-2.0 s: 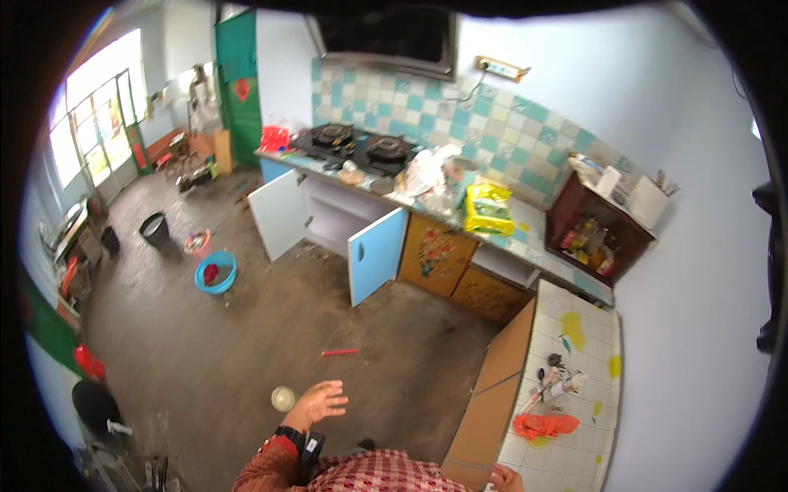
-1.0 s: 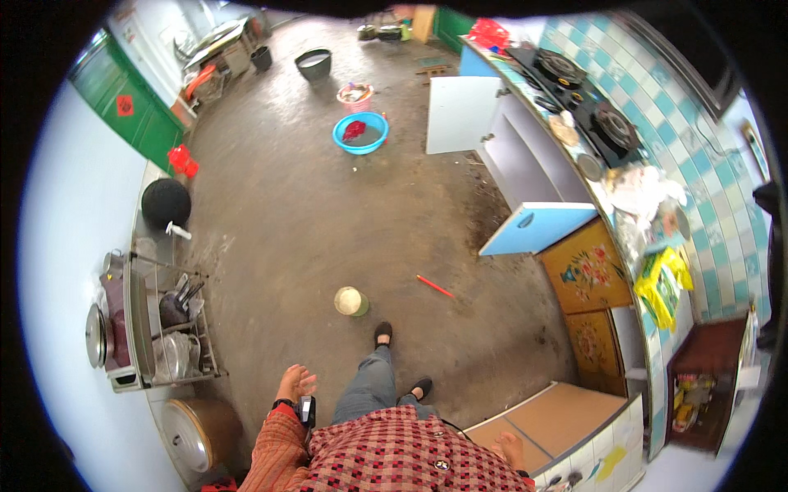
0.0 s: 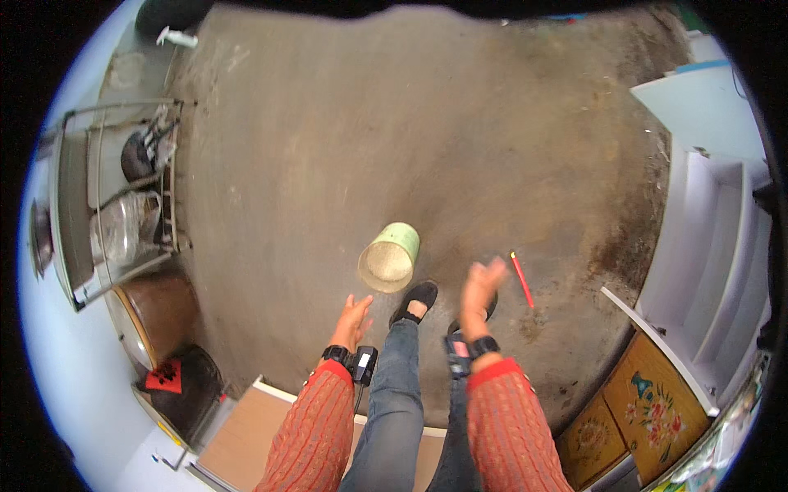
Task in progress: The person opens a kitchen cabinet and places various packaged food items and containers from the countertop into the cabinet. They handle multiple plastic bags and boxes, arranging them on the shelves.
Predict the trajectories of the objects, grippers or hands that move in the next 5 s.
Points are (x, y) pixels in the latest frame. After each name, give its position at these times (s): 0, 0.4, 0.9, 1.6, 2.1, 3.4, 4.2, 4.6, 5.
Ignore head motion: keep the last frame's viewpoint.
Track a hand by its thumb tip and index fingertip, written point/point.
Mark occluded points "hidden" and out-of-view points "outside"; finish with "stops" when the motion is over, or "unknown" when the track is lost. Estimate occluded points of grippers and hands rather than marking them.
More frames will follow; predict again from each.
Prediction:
light green cylindrical canister: (389, 257) (388, 259) (433, 291) (675, 288) (718, 212) hidden hidden hidden hidden
left hand: (371, 298)/(351, 297) (381, 282)/(373, 265) (405, 319)/(404, 287) (636, 240)/(613, 207) (619, 94)/(596, 97) (623, 96)/(604, 103) unknown
right hand: (475, 265)/(492, 259) (402, 265)/(407, 237) (455, 315)/(464, 283) (659, 322)/(653, 302) (704, 231)/(698, 223) (711, 189)/(706, 187) (727, 369)/(717, 355) (708, 462)/(686, 473) unknown

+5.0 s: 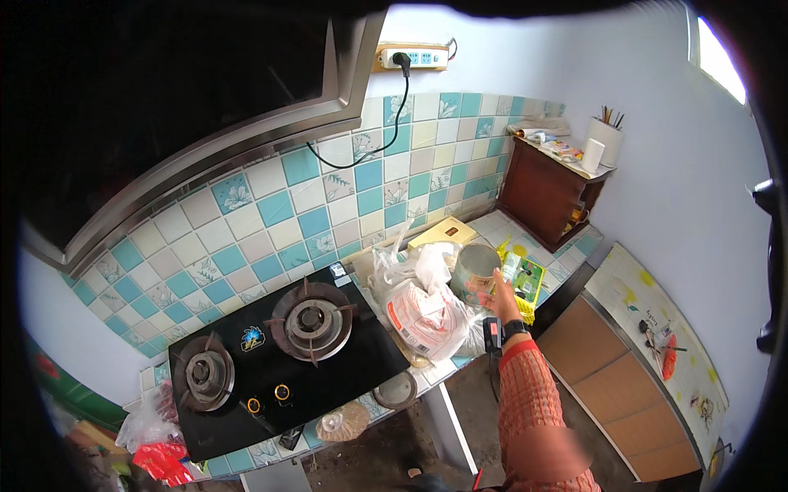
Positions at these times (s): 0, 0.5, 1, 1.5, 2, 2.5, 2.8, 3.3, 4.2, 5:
pale blue-grey cylindrical canister: (475, 273) (477, 273) (500, 252) (460, 441) (351, 469) (331, 422) (333, 412) hidden hidden hidden
left hand: outside/(302, 488) (298, 491)/(304, 488) outside/(305, 489) outside outside outside outside outside outside (180, 490)/(181, 482)
right hand: (496, 270)/(496, 277) (488, 280)/(478, 282) (527, 272)/(516, 266) (521, 414)/(515, 405) (374, 461)/(370, 457) (351, 423)/(351, 419) (339, 407)/(339, 405) (299, 403)/(300, 404) (367, 488)/(363, 485) (168, 455)/(164, 439)

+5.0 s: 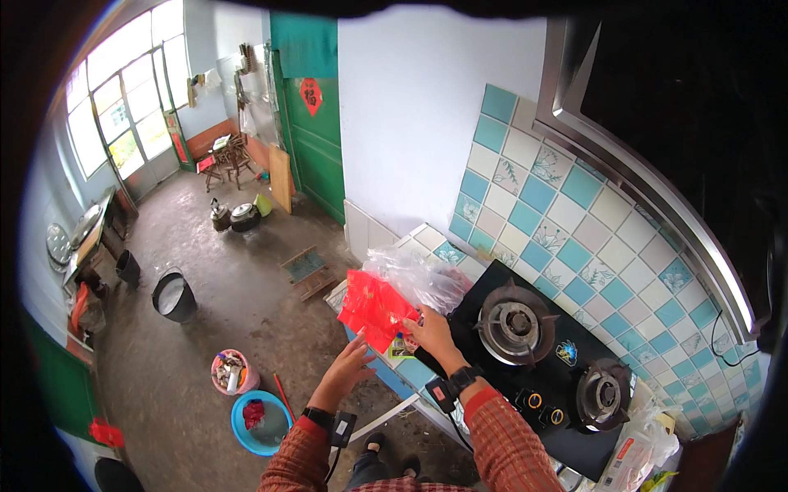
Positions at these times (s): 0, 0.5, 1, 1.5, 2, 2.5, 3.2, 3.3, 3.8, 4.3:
red plastic food packet: (377, 310) (363, 314) (370, 325) (369, 327) (369, 326) (355, 400) (378, 478) (382, 472) (406, 451) (419, 440)
clear plastic bag of dark red dried food: (419, 280) (419, 280) (408, 287) (450, 256) (486, 251) (470, 449) outside (452, 480) (461, 421) (457, 403)
left hand: (363, 348)/(363, 337) (383, 315)/(382, 316) (373, 333)/(376, 326) (373, 334)/(377, 328) (369, 335)/(373, 325) (344, 416)/(352, 403) (373, 488)/(381, 480) (377, 482)/(384, 474) (400, 459)/(405, 454) (413, 446)/(420, 440)
right hand: (404, 322)/(415, 308) (380, 341)/(382, 331) (431, 299)/(434, 272) (475, 250)/(473, 246) (516, 258)/(515, 246) (487, 456)/(484, 443) outside/(451, 491) (455, 484)/(457, 478) (465, 423)/(463, 420) (461, 405)/(469, 401)

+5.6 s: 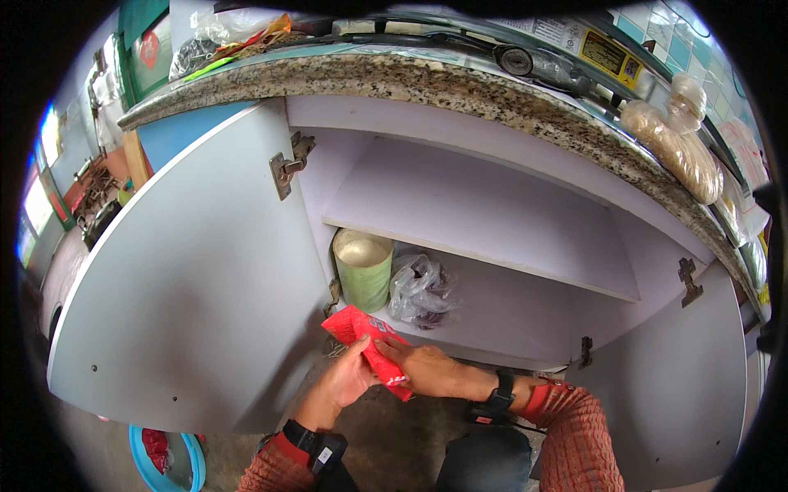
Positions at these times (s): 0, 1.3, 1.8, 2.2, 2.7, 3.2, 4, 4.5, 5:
red plastic food packet: (371, 347) (497, 337) (481, 275) (473, 272) (483, 288) (461, 270) (467, 273) (439, 270) (434, 266)
left hand: (364, 337)/(387, 336) (355, 348)/(368, 346) (355, 362)/(370, 360) (325, 366)/(343, 363) (355, 368)/(371, 366) (343, 369)/(359, 365) (325, 369)/(342, 366) (332, 368)/(349, 365) (347, 367)/(365, 364)
right hand: (398, 385)/(383, 341) (522, 339)/(516, 339) (494, 265)/(497, 258) (483, 262)/(488, 255) (493, 295)/(502, 286) (467, 263)/(471, 256) (468, 265)/(475, 258) (461, 269)/(468, 260) (439, 272)/(447, 262)

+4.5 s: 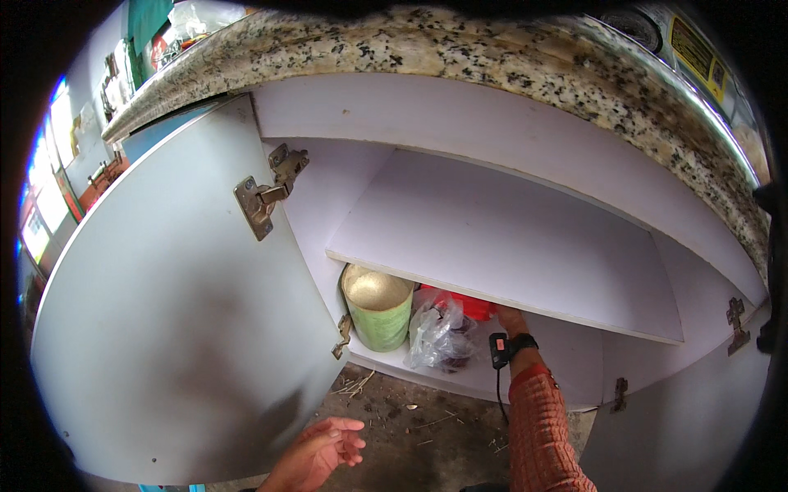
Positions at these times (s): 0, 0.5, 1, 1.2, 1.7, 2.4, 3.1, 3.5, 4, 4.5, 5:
clear plastic bag of light brown pieces: (210, 20) (210, 20) (210, 20) (210, 20) (210, 20) (210, 20) (210, 20) (208, 12) outside outside hidden
left hand: (334, 432)/(356, 427) (352, 431)/(374, 426) (355, 425)/(376, 419) (357, 415)/(379, 407) (400, 405)/(415, 396) (377, 394)/(391, 390) (391, 403)/(405, 392) (390, 406)/(404, 394) (387, 404)/(402, 396) (385, 406)/(401, 397) (407, 429)/(421, 413)
right hand: (489, 300)/(498, 290) (466, 306)/(475, 293) (478, 298)/(486, 287) (489, 326)/(504, 298) (226, 320)/(206, 272) (121, 24)/(126, 25) (187, 54)/(200, 27) (199, 3)/outside (183, 30)/(169, 32) (193, 8)/(192, 2) unknown

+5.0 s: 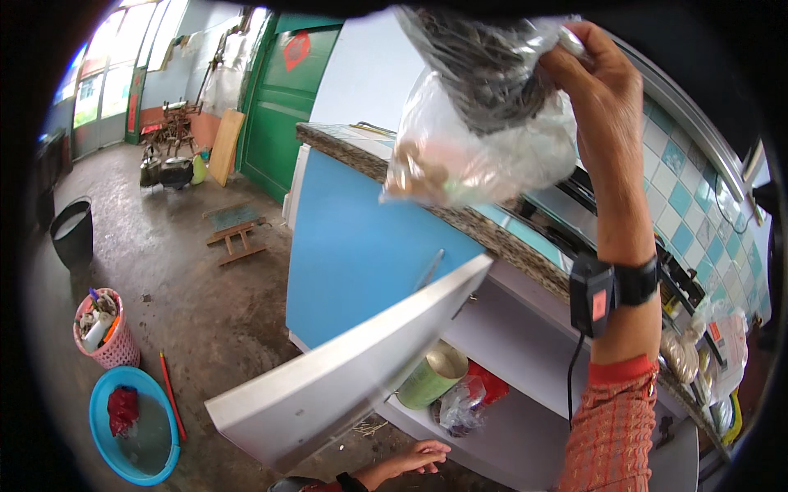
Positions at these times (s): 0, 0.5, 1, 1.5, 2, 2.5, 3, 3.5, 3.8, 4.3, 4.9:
clear plastic bag of black dried food: (480, 64) (596, 290) (486, 439) (500, 413) (510, 406) (511, 419) (500, 414) (489, 409) hidden hidden hidden
clear plastic bag of light brown pieces: (474, 154) (625, 383) (538, 422) (510, 427) (495, 421) (480, 417) (480, 419) (467, 413) (488, 414) (493, 426) (493, 426)
left hand: (443, 456)/(448, 451) (447, 430)/(452, 409) (442, 459)/(435, 444) (442, 470)/(442, 456) (494, 465)/(496, 440) (475, 445)/(467, 425) (472, 443)/(463, 425) (466, 453)/(472, 444) (478, 462)/(484, 453) (453, 425)/(458, 416) (450, 413)/(456, 406)
right hand: (543, 50)/(542, 34) (662, 318)/(664, 308) (520, 436)/(525, 429) (518, 411)/(515, 410) (526, 411)/(518, 410) (525, 409)/(529, 407) (512, 406)/(520, 400) (456, 417)/(459, 404) (482, 412)/(495, 397) (511, 405)/(509, 399) (442, 178)/(460, 171)

